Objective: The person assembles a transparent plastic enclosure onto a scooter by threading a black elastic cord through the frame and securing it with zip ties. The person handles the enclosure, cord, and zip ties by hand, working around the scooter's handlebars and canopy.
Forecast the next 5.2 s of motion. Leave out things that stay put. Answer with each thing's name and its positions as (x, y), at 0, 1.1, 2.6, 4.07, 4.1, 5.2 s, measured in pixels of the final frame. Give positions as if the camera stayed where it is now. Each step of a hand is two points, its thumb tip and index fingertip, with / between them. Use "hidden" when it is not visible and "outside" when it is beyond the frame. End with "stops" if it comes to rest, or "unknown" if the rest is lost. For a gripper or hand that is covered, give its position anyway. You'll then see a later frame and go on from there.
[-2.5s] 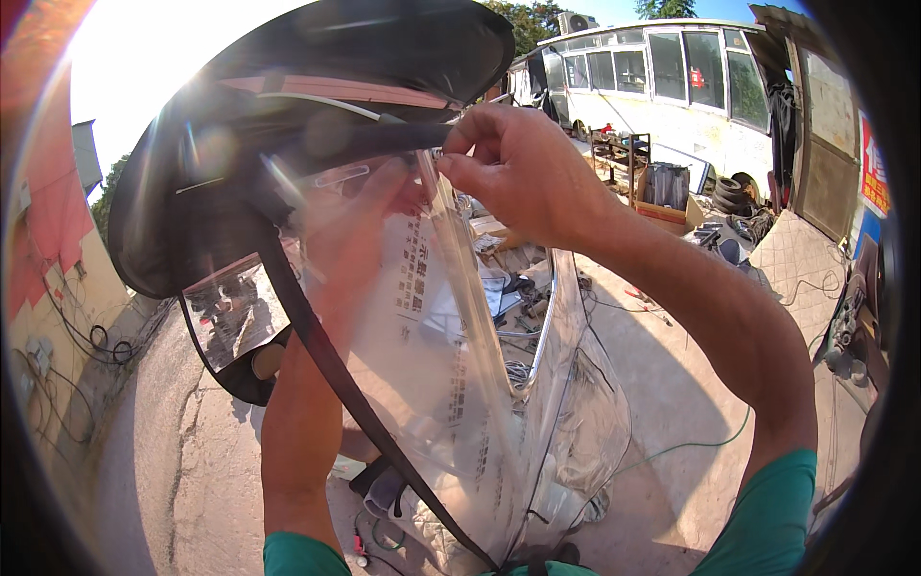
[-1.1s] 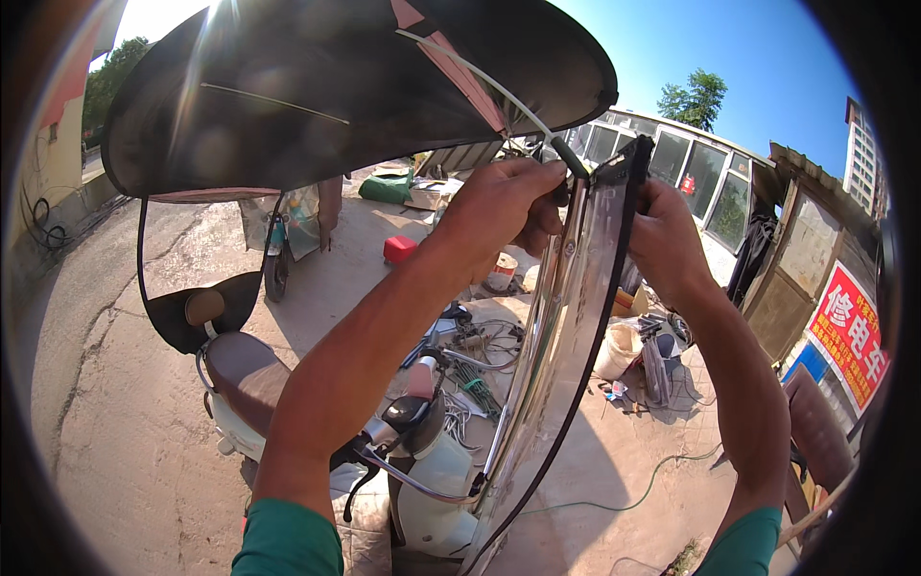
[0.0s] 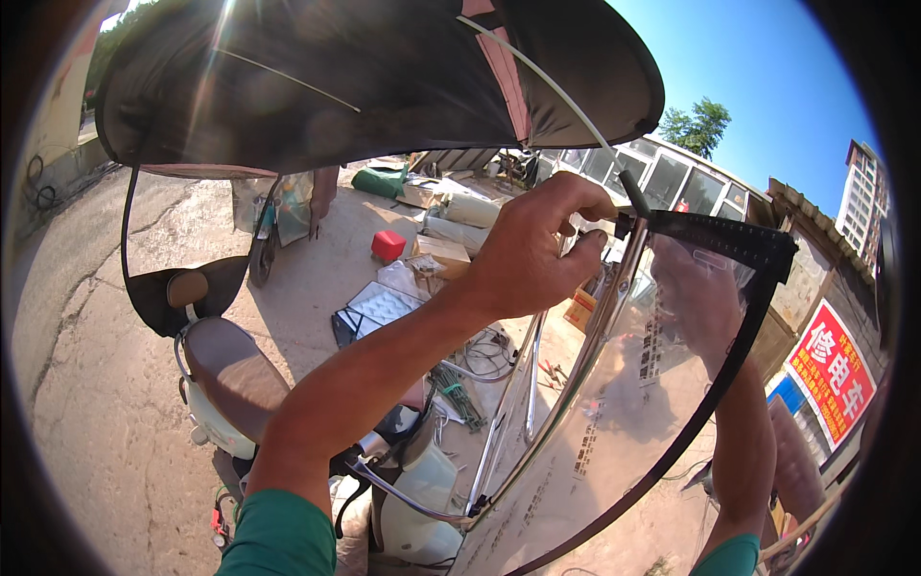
clear plastic windshield with black trim: (626, 389) (624, 387) (633, 393) (564, 374) (563, 374) (534, 373)
left hand: (605, 230)/(611, 215) (627, 226)/(617, 231) (643, 231)/(632, 222) (594, 205)/(588, 213) (595, 207)/(587, 213) (569, 201)/(566, 175)
right hand: (666, 241)/(656, 251) (651, 245)/(649, 254) (675, 275)/(668, 268) (646, 237)/(632, 248) (645, 237)/(631, 248) (627, 234)/(614, 227)

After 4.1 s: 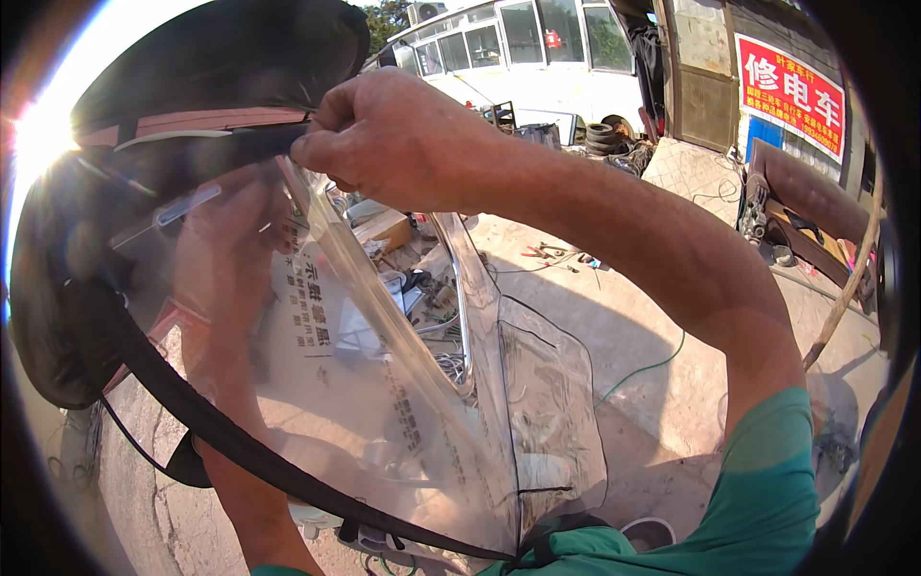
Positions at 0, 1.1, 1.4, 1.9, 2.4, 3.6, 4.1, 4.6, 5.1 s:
clear plastic windshield with black trim: (367, 346) (361, 353) (363, 353) (328, 349) (378, 324) (407, 333) (411, 327) (424, 330) (436, 321)
left hand: (259, 178)/(282, 176) (256, 188)/(252, 162) (255, 201)/(251, 170) (249, 197)/(237, 160) (279, 184)/(274, 169) (289, 180)/(300, 195) (266, 161)/(288, 179) (286, 191)/(276, 173) (280, 194)/(255, 189)
right hand: (304, 157)/(335, 165) (299, 169)/(306, 165) (303, 167)/(307, 163) (269, 159)/(301, 170) (303, 145)/(329, 160) (312, 147)/(322, 162) (319, 139)/(321, 163) (323, 143)/(323, 149) (377, 130)/(376, 129)

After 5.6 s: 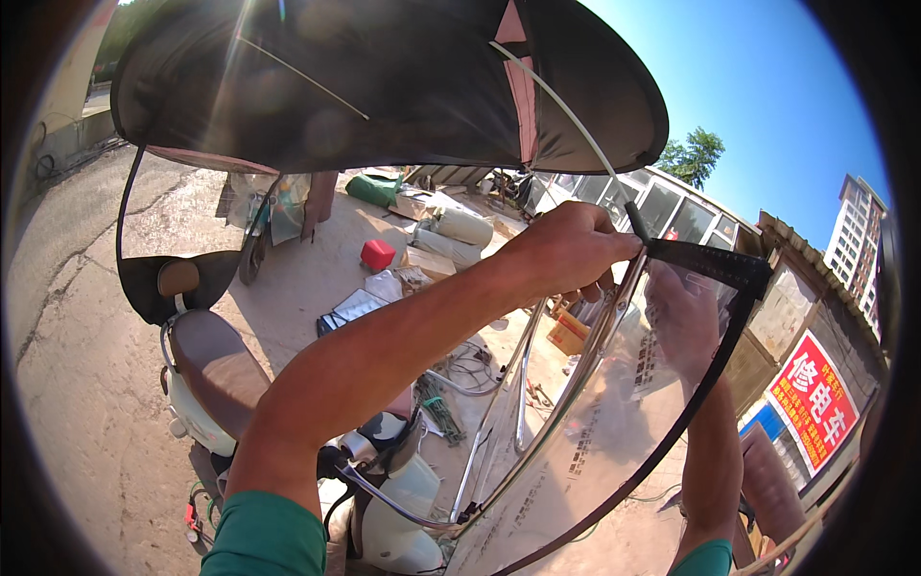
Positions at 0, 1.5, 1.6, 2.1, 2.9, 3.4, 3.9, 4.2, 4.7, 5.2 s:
clear plastic windshield with black trim: (612, 403) (607, 399) (603, 398) (597, 395) (599, 396) (552, 394) (383, 380) (383, 380) (429, 376) (436, 371)
left hand: (631, 245)/(613, 260) (620, 256)/(625, 253) (621, 257)/(611, 249) (623, 247)/(618, 261) (614, 261)/(624, 243) (538, 325)/(547, 297) (403, 542)/(405, 536) (404, 553)/(407, 551) (467, 567)/(468, 564) (454, 566)/(454, 570)
right hand: (655, 266)/(649, 271) (660, 269)/(648, 273) (657, 275)/(644, 271) (649, 265)/(641, 269) (647, 268)/(638, 266) (651, 297)/(636, 305) (509, 565)/(502, 562) outside outside outside

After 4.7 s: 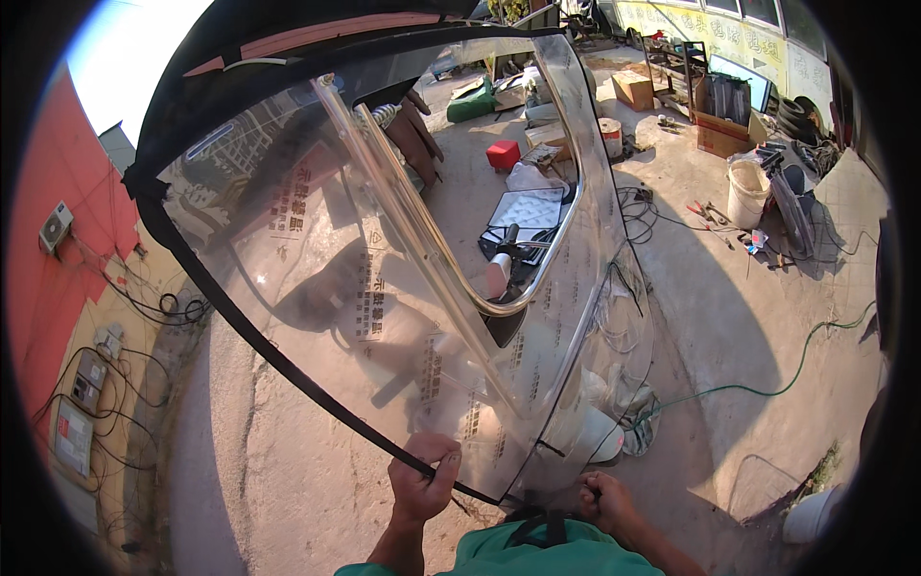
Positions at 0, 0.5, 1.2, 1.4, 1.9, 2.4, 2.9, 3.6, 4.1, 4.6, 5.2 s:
clear plastic windshield with black trim: (417, 266) (418, 261) (459, 254) stops
left hand: (456, 455)/(453, 452) (442, 453)/(447, 458) (589, 520)/(592, 502) (598, 513)/(603, 498) (602, 508)/(605, 492) (577, 549)/(575, 531) (317, 488)/(334, 473) (393, 399)/(397, 384) (345, 415)/(355, 397) (589, 504)/(593, 482) (677, 405)/(677, 387)
right hand: (591, 482)/(581, 481) (589, 480)/(578, 475) (596, 479)/(569, 487) (602, 480)/(574, 487) (604, 490)/(581, 501) (588, 517)/(583, 517) (585, 472)/(579, 475) (551, 469)/(544, 471) (560, 467)/(554, 468) (631, 466)/(617, 474) (677, 393)/(669, 416)

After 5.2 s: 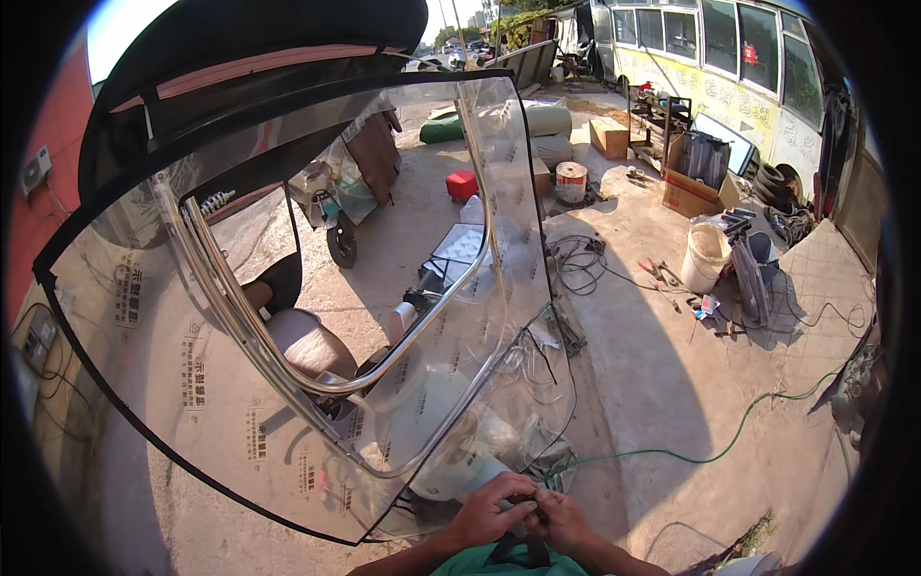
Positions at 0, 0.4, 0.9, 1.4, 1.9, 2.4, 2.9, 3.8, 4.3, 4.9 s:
U-shaped chrome bar: (396, 353) (396, 353) (418, 328) (419, 325) (435, 332) (465, 327) (463, 328) (460, 324) (439, 323) (434, 328)
left hand: (530, 507)/(535, 489) (495, 407)/(482, 386) (436, 333)/(418, 320) (433, 328)/(417, 327) (453, 328)/(425, 301) (482, 327)/(465, 327) (482, 328)/(464, 329) (479, 321)/(464, 326) (453, 323)/(437, 327) (453, 321)/(435, 326)
right hand: (543, 490)/(531, 509) (570, 466)/(575, 482) (605, 426)/(610, 439) (608, 425)/(609, 440) (603, 422)/(607, 436) (601, 421)/(603, 434) (600, 419)/(600, 436) (603, 409)/(608, 420) (581, 401)/(584, 410) (571, 360)/(571, 372)

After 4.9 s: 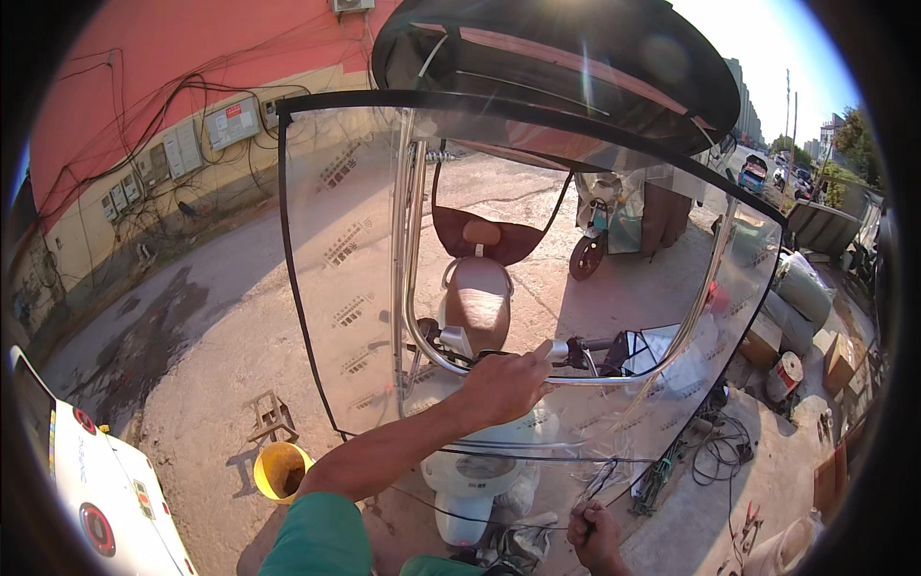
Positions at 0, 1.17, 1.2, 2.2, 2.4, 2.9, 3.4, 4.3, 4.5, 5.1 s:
U-shaped chrome bar: (535, 379) (552, 370) (550, 367) (530, 369) (530, 371) (529, 365) (552, 368) (561, 356) stops
left hand: (548, 389)/(534, 378) (554, 380)/(545, 358) (552, 376)/(544, 354) (552, 384)/(543, 366) (552, 389)/(543, 369) (550, 382)/(543, 366) (550, 382)/(532, 372) (548, 366)/(527, 362) (548, 366)/(529, 363) (568, 366)/(554, 357)
right hand: (591, 510)/(579, 517) (607, 337)/(597, 354) (596, 319)/(586, 337) (452, 158)/(455, 183) (450, 164)/(455, 177) (545, 318)/(552, 316) (608, 380)/(621, 370) (596, 370)/(609, 359) (596, 372)/(610, 361) (610, 370)/(617, 361)

